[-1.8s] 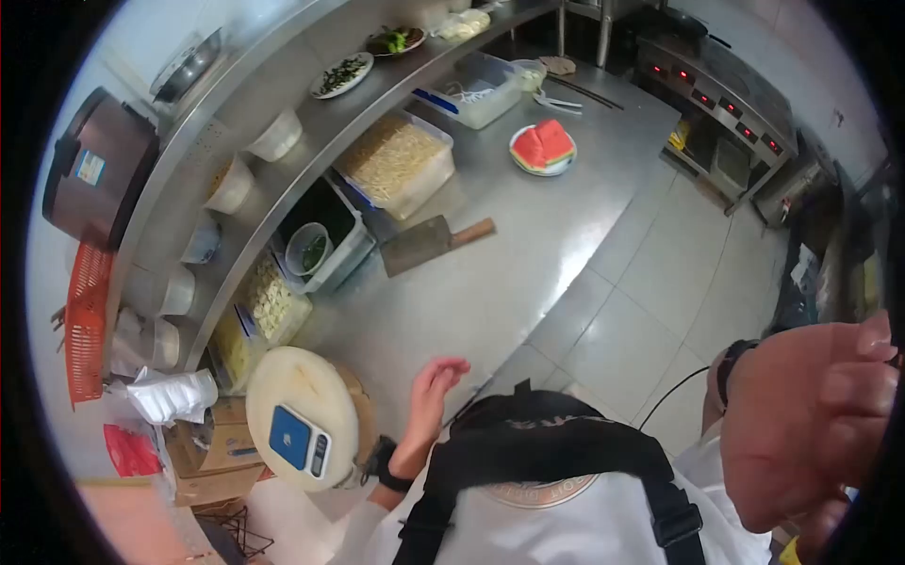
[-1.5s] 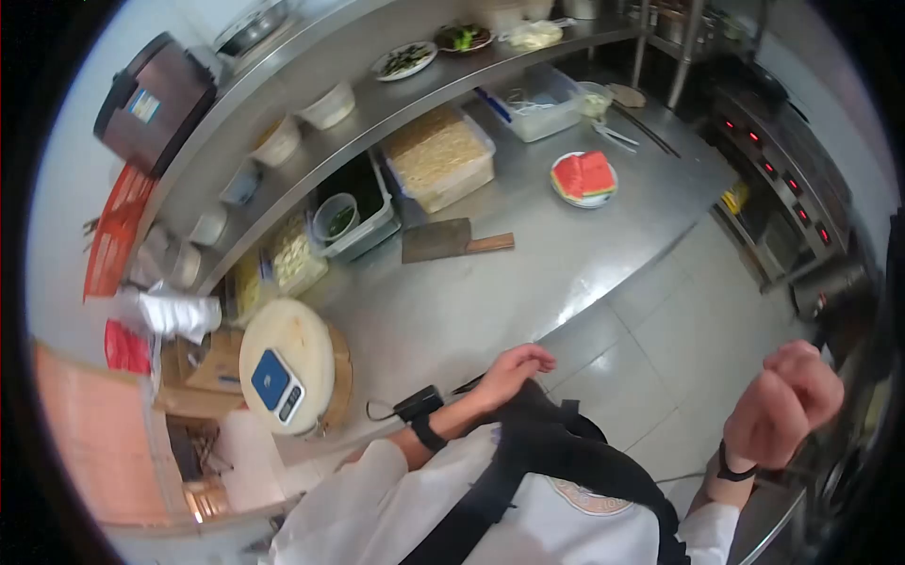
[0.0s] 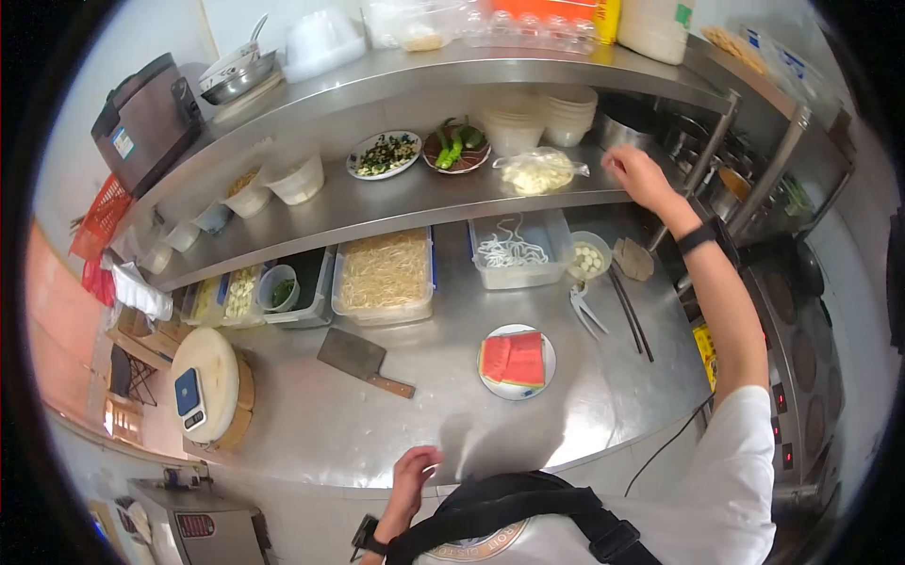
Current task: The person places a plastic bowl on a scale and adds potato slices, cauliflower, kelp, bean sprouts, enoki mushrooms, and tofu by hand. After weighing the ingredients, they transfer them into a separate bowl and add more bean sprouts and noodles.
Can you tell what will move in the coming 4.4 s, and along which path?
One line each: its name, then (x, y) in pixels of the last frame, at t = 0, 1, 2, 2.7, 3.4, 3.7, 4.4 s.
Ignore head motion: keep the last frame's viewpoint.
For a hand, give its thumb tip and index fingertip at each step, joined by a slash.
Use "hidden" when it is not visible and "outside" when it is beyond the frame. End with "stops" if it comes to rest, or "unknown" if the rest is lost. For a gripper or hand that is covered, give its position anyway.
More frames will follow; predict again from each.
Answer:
stack of translucent plastic bowls: (513, 121) (509, 126) (435, 369) (416, 386) (519, 122) hidden hidden
clear plastic bowl: hidden hidden hidden (402, 409) (395, 457) (373, 463) (323, 397)
left hand: (426, 457)/(434, 450) (444, 460)/(442, 453) (444, 418)/(398, 374) (412, 439)/(375, 409) (384, 478)/(380, 470) (356, 470)/(353, 465) (340, 493)/(338, 489)
right hand: (610, 168)/(609, 164) (519, 119)/(516, 113) (484, 407)/(481, 388) (450, 445)/(445, 434) (518, 125)/(513, 120) (535, 121)/(527, 107) (517, 118)/(515, 109)

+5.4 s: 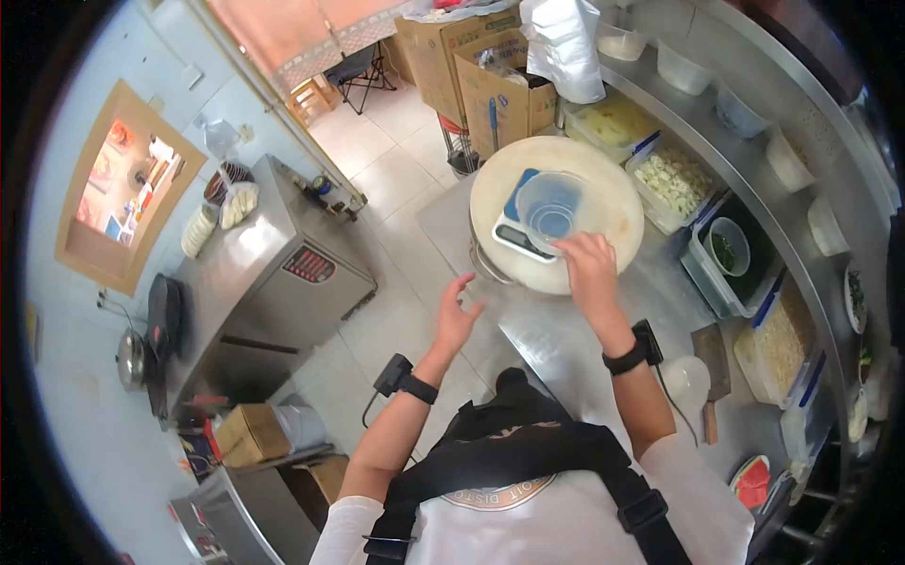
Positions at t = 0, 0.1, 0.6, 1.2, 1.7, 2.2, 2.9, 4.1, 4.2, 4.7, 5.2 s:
clear plastic bowl: (553, 209) (547, 196) (565, 188) stops
blue and white digital scale: (530, 219) (530, 219) (546, 213) (550, 206) stops
handful of potato slices: hidden hidden hidden hidden hidden hidden (602, 145) (577, 191) (572, 199) (561, 205) (561, 205)
single potato slice: hidden hidden hidden hidden hidden hidden hidden hidden hidden (575, 158) (600, 128)
left hand: (485, 304)/(471, 275) (490, 282)/(477, 248) (503, 239)/(509, 197) (450, 193)/(450, 176) (453, 188)/(450, 190) (454, 188)/(451, 188) (451, 194)/(447, 195) (454, 189)/(450, 190) stops
right hand: (569, 256)/(560, 245) (555, 230)/(548, 218) (556, 262)/(568, 245) (534, 252)/(536, 223) (640, 156)/(634, 146) (593, 136)/(598, 129) (595, 144)/(597, 140) (575, 162)/(579, 162) (576, 167)/(581, 167) (583, 161)/(586, 163) (608, 127)/(605, 131)

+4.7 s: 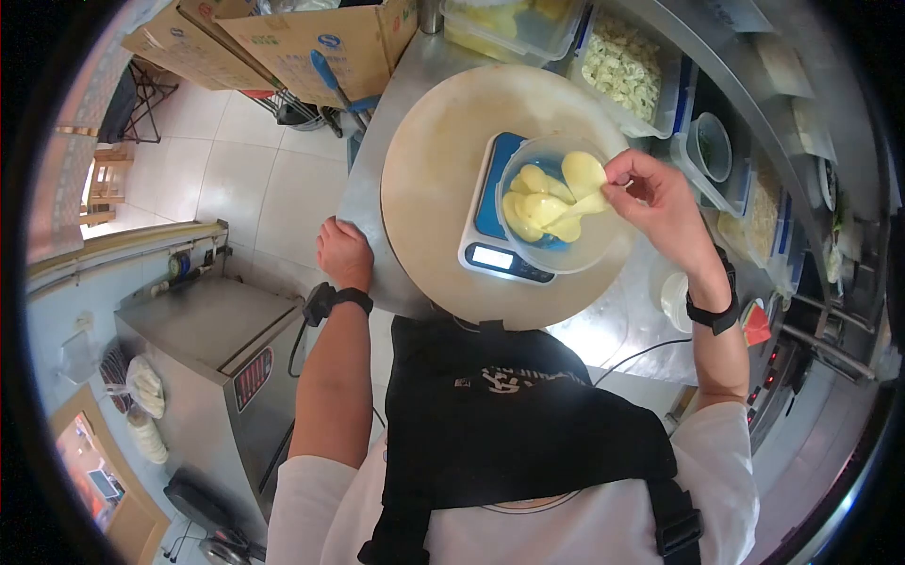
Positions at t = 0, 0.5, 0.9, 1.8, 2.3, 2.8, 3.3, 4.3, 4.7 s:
single potato slice: (583, 174) (579, 68) hidden hidden hidden hidden hidden hidden hidden
handful of cauliflower florets: hidden hidden hidden (630, 95) (657, 90) (592, 182) (549, 192) stops
left hand: (342, 222)/(335, 220) (342, 221)/(335, 220) (341, 222)/(336, 220) (342, 222)/(336, 219) (341, 222)/(335, 219) (341, 222)/(335, 222) (342, 225)/(333, 220) (378, 291)/(366, 291) (365, 292)/(373, 297)
right hand: (606, 187)/(607, 183) (602, 72)/(584, 69) (607, 98)/(614, 80) (631, 69)/(623, 71) (665, 67)/(655, 68) (612, 167)/(606, 142) (621, 207)/(620, 165) (687, 149)/(687, 131) (727, 141)/(723, 135)

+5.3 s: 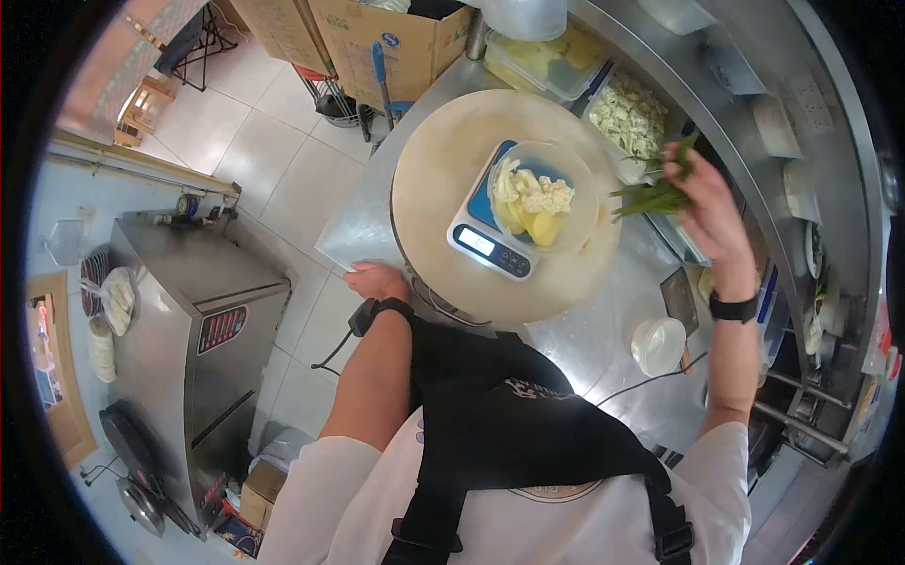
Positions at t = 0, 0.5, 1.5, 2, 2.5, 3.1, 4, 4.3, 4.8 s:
handful of green kelp strips: (658, 186) (528, 195) stops
handful of bean sprouts: hidden hidden hidden hidden hidden (753, 279) (768, 295) (768, 294) (780, 301)
left hand: (354, 264)/(358, 274) (355, 262)/(358, 274) (353, 270)/(356, 278) (353, 262)/(352, 271) (366, 257)/(361, 261) (343, 305)/(339, 306) (351, 294)/(355, 294) (358, 288)/(365, 286) (357, 263)/(348, 271)
right hand: (676, 170)/(661, 151) (569, 226)/(556, 207) (626, 86)/(608, 82) (704, 238)/(701, 234) (722, 298)/(736, 281) (752, 287)/(758, 278) (770, 298)/(769, 299) (766, 295)/(765, 292) (777, 306)/(776, 301)

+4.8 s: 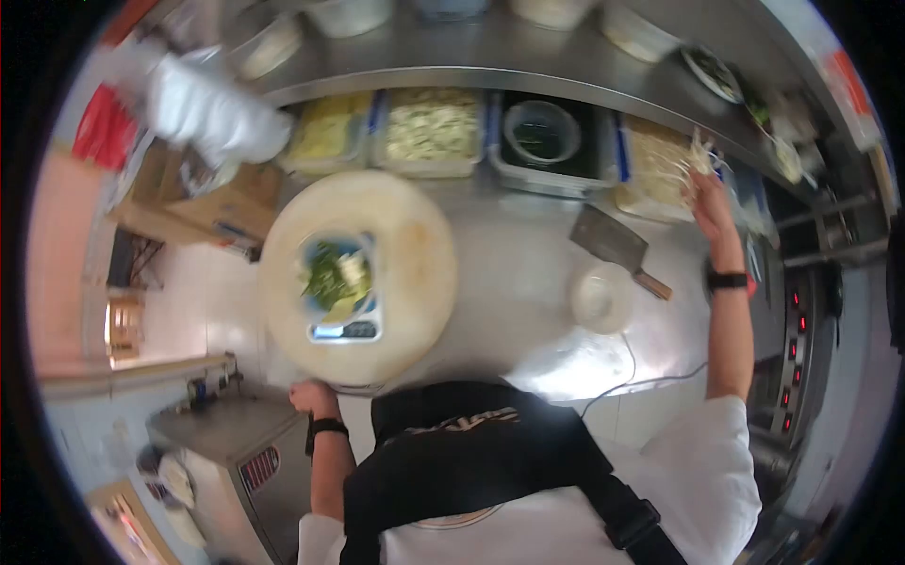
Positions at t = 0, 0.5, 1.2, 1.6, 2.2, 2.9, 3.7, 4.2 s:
handful of bean sprouts: (699, 160) (381, 239) (338, 279) stops
left hand: (305, 377)/(305, 386) (303, 309)/(274, 278) (290, 271)/(280, 242) (312, 352)/(306, 349) (354, 366)/(334, 367) (319, 375)/(315, 364) (298, 380)/(304, 368) (327, 284)/(319, 274)
right hand: (693, 170)/(690, 165) (346, 258)/(337, 238) (352, 300)/(325, 280) (704, 185)/(694, 172) (720, 218)/(719, 211) (686, 209)/(687, 203) (695, 195)/(696, 179) (719, 205)/(719, 195)

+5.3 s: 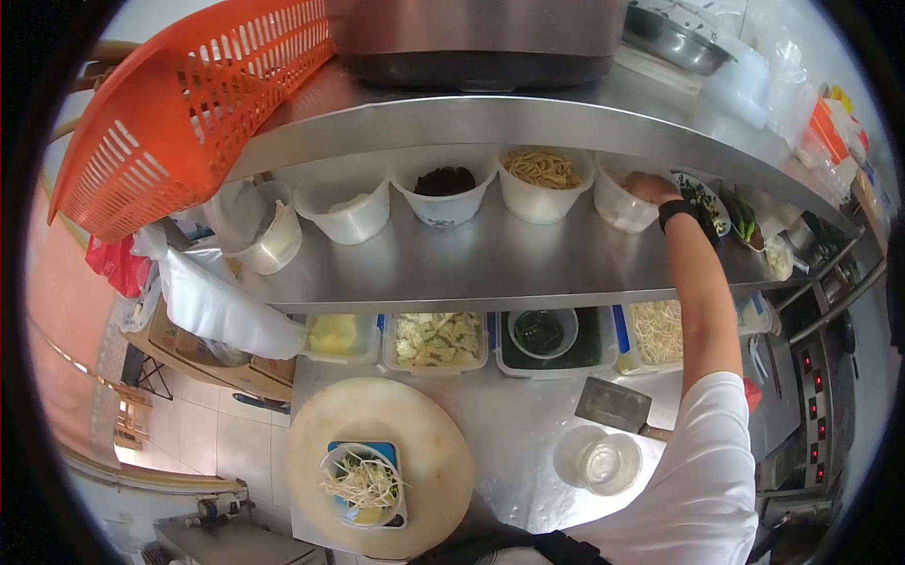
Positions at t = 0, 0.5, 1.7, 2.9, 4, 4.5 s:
handful of tofu pieces: hidden (635, 179) (347, 470) (347, 470) (347, 470) hidden
handful of yellow noodle-like strips: hidden hidden hidden (557, 158) (518, 183) (340, 487)
left hand: (329, 564)/outside (327, 557)/(322, 553) (295, 520)/(290, 526) (302, 518)/(295, 523) (308, 521)/(298, 525) (298, 521)/(289, 526)
right hand: (623, 190)/(623, 180) (630, 181)/(621, 170) (357, 471)/(335, 454) (571, 141)/(580, 132) (533, 127)/(513, 123) (341, 475)/(331, 465)

